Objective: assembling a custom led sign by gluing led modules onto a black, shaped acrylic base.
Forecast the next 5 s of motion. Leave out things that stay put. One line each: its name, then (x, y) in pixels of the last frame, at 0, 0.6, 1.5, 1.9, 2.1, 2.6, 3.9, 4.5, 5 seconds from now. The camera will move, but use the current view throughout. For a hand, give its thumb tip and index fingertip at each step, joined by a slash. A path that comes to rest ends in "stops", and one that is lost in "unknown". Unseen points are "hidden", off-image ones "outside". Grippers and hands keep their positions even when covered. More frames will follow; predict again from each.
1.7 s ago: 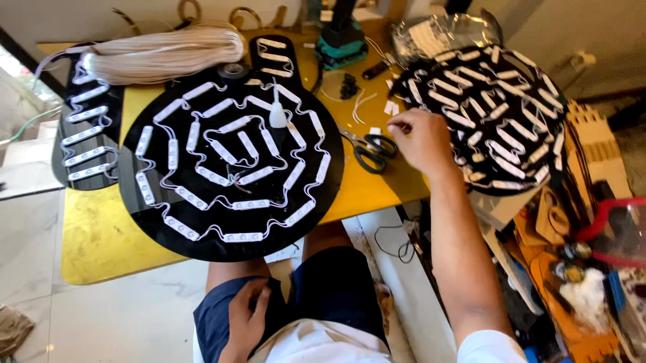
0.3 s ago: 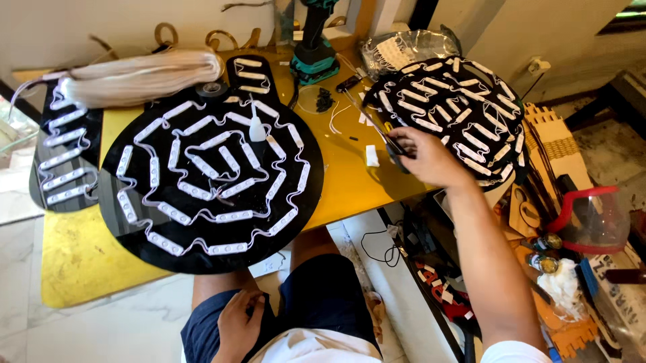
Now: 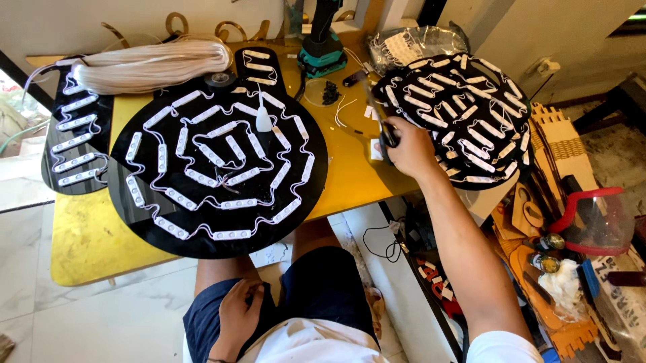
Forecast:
black-handled scissors: (382, 121) (372, 134) (291, 171) (286, 186) (286, 209) (268, 246) (266, 241) stops
larger piece of white foam tape: (376, 149) (340, 163) (261, 212) (251, 209) (238, 209) (243, 209) stops
left hand: (260, 287)/(262, 287) (244, 276)/(252, 271) (264, 216)/(261, 207) (249, 209)/(252, 204) (236, 208)/(239, 204) (251, 205)/(252, 200) (251, 209)/(253, 208) stops
right hand: (379, 149)/(383, 123) (346, 156)/(362, 132) (264, 208)/(279, 181) (265, 223)/(273, 190) (277, 246)/(272, 203) (270, 278)/(254, 238) (263, 267)/(257, 230) stops

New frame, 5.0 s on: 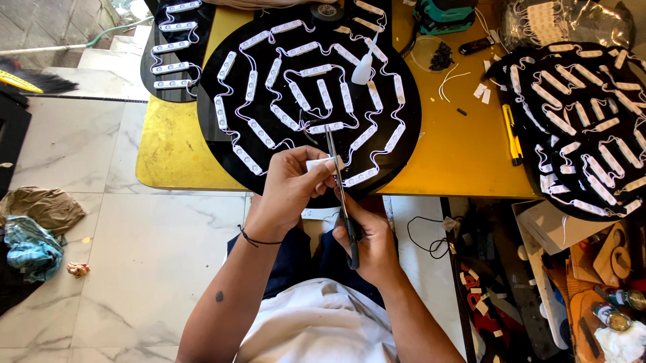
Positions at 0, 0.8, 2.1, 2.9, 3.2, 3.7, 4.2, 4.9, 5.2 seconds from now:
black-handled scissors: (342, 200) (345, 200) (369, 176) (406, 179) (439, 165) (452, 138) (453, 141) (453, 141) (450, 132)
larger piece of white foam tape: (323, 164) (324, 169) (322, 162) (370, 155) (344, 156) (337, 166) (341, 155) (431, 57) (431, 57)
left hand: (336, 162)/(334, 163) (338, 165)/(338, 167) (328, 157)/(328, 161) (378, 144)/(377, 152) (350, 145)/(351, 148) (342, 159)/(343, 161) (338, 151)/(343, 148) (262, 156)/(269, 139) (235, 142)/(239, 125)
right hand: (331, 227)/(333, 190) (336, 228)/(335, 188) (400, 176)/(350, 185) (460, 190)/(388, 191) (464, 208)/(439, 159) (457, 156)/(461, 156) (338, 160)/(341, 161) (462, 41)/(463, 46) (435, 131)/(451, 118)

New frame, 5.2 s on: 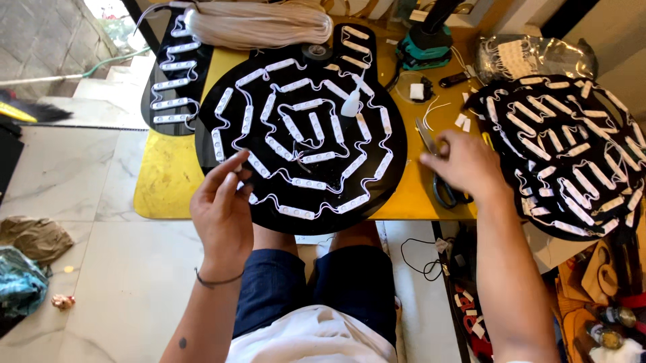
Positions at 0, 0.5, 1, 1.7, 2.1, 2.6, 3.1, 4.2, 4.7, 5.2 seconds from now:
black-handled scissors: (436, 159) (453, 151) stops
small strip of white foam tape: (240, 186) (276, 177) (312, 168) (318, 171) (314, 181) (313, 187) (316, 191) stops
left hand: (234, 175)/(238, 159) (276, 169)/(295, 153) (299, 187)/(311, 154) (303, 188)/(300, 154) (317, 184)/(318, 184) (315, 190)/(314, 194) (310, 197)/(312, 194) (315, 198)/(316, 201) (313, 197)/(314, 201) (320, 197)/(316, 202)
right hand: (423, 158)/(437, 146) (358, 149)/(357, 147) (310, 176)/(315, 180) (324, 174)/(322, 179) (321, 186)/(319, 190) (319, 194)/(319, 192) (321, 193)/(322, 195) (319, 196)/(321, 202) (321, 204)/(322, 200) (323, 199)/(321, 202)

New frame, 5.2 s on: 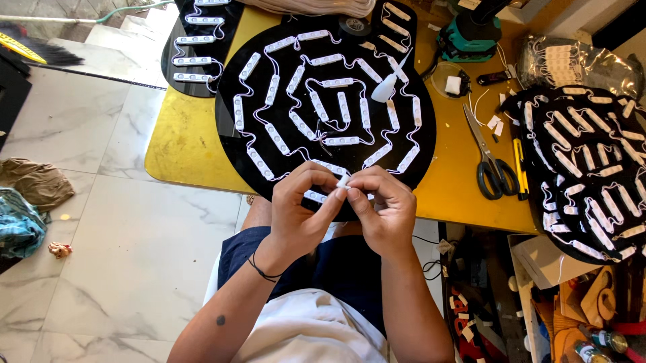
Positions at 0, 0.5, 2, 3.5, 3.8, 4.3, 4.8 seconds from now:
small strip of white foam tape: (343, 182) (344, 183) (347, 184) (324, 154) stops
small white tape backing scrap: hidden hidden hidden (313, 260) (311, 256) (311, 260) (338, 238)
left hand: (346, 184)/(340, 188) (340, 182)/(341, 188) (337, 182)/(339, 185) (311, 260)/(312, 265) (309, 256)/(310, 261) (309, 259)/(308, 264) (341, 237)/(340, 241)
right hand: (348, 187)/(345, 189) (345, 188)/(347, 185) (354, 181)/(352, 181) (327, 152)/(327, 146) (328, 152)/(328, 146) (350, 140)/(345, 139) (341, 237)/(339, 232)

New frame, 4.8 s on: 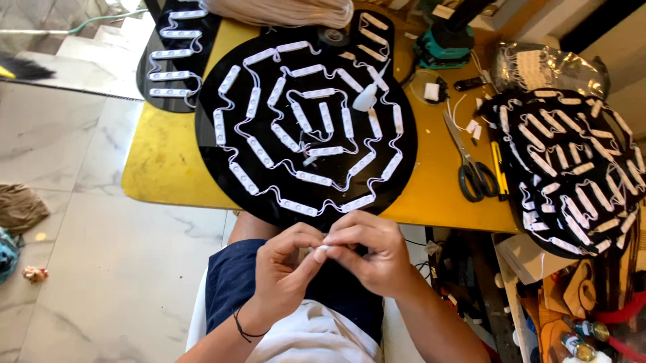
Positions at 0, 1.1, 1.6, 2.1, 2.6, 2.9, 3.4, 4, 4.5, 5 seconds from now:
white glue bottle with long nozzle: (365, 98) (365, 98) (362, 106) (372, 116) (373, 124) (366, 136) (363, 139) (364, 137) (367, 137) (360, 141)
left hand: (326, 248)/(326, 252) (282, 110)/(284, 96) (294, 128)/(287, 99) (292, 127)/(286, 99) (292, 129)/(287, 100) stops
right hand: (326, 248)/(323, 243) (385, 101)/(390, 72) (359, 117)/(357, 105) (374, 120)/(366, 113) (373, 122)/(370, 131) (362, 135)/(366, 138) (358, 138)/(363, 139) (360, 136)/(366, 139) (361, 136)/(367, 138) (354, 141)/(360, 143)

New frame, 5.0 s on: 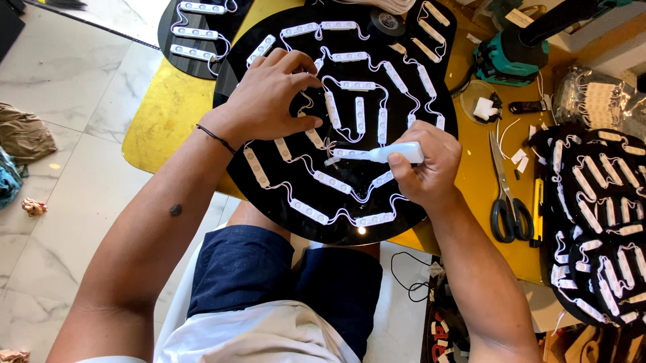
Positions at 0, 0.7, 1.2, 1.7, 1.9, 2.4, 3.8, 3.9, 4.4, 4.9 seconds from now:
white glue bottle with long nozzle: (398, 153) (416, 138) (402, 145) (429, 131) (454, 116) (462, 126) (332, 160) (333, 159) (334, 160) (331, 167)
right hand: (391, 152)/(396, 154) (418, 140)/(409, 138) (398, 144)/(394, 145) (431, 133)/(422, 128) (447, 126)/(449, 112) (460, 144)/(457, 110) (335, 163)/(329, 152) (330, 163)/(331, 149) (340, 162)/(330, 152) (337, 164)/(325, 158)

